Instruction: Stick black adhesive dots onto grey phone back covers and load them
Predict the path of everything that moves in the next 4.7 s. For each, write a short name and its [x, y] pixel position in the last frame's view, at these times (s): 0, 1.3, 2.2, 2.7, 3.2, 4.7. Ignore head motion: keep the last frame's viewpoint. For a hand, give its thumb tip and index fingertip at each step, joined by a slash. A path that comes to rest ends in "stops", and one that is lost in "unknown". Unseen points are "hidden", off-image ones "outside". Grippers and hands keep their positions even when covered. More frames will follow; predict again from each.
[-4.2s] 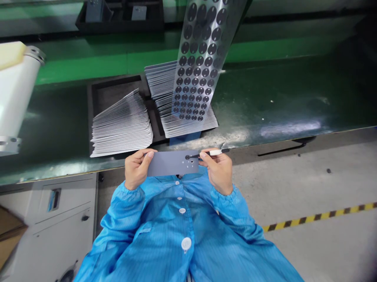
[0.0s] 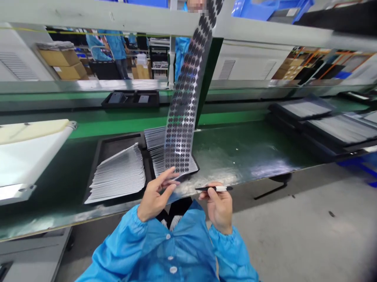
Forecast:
black tweezers with white grip: [214, 189] [204, 185] [215, 190] [215, 190] [211, 193] [194, 194]
clear sheet of black adhesive dots: [186, 102] [193, 115] [179, 129] stops
black adhesive dot: hidden hidden [193, 186] [193, 187] [193, 196] [176, 199]
left hand: [175, 184]/[174, 167] [179, 182]/[180, 176] unknown
right hand: [210, 187]/[209, 185] [194, 184]/[196, 179] [212, 189]/[208, 185] [215, 191]/[209, 186] [208, 192]/[207, 190] [187, 194]/[188, 193]

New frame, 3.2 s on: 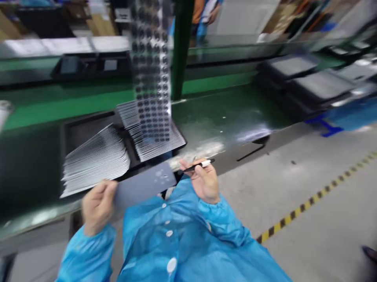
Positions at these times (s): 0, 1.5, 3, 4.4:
black tweezers with white grip: [197, 166] [182, 169] stops
black adhesive dot: [180, 172] [164, 176] stops
left hand: [122, 184]/[121, 192] [131, 178]/[134, 178] stops
right hand: [194, 166]/[193, 164] [175, 170]/[176, 169] [173, 170]/[176, 169] [172, 172]/[174, 170]

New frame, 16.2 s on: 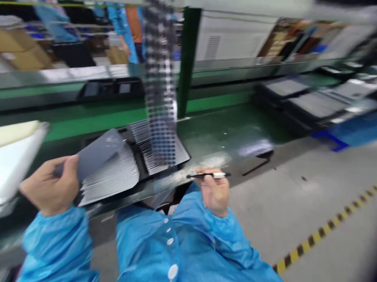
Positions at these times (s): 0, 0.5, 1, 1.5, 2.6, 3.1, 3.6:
black tweezers with white grip: [210, 175] [179, 181] stops
grey phone back cover: [94, 155] [145, 198] [148, 197] stops
black adhesive dot: [188, 176] [161, 191] stops
left hand: [80, 156]/[74, 158] [128, 189]/[128, 192] [133, 188]/[134, 191] stops
right hand: [205, 176]/[205, 172] [173, 181]/[175, 179] stops

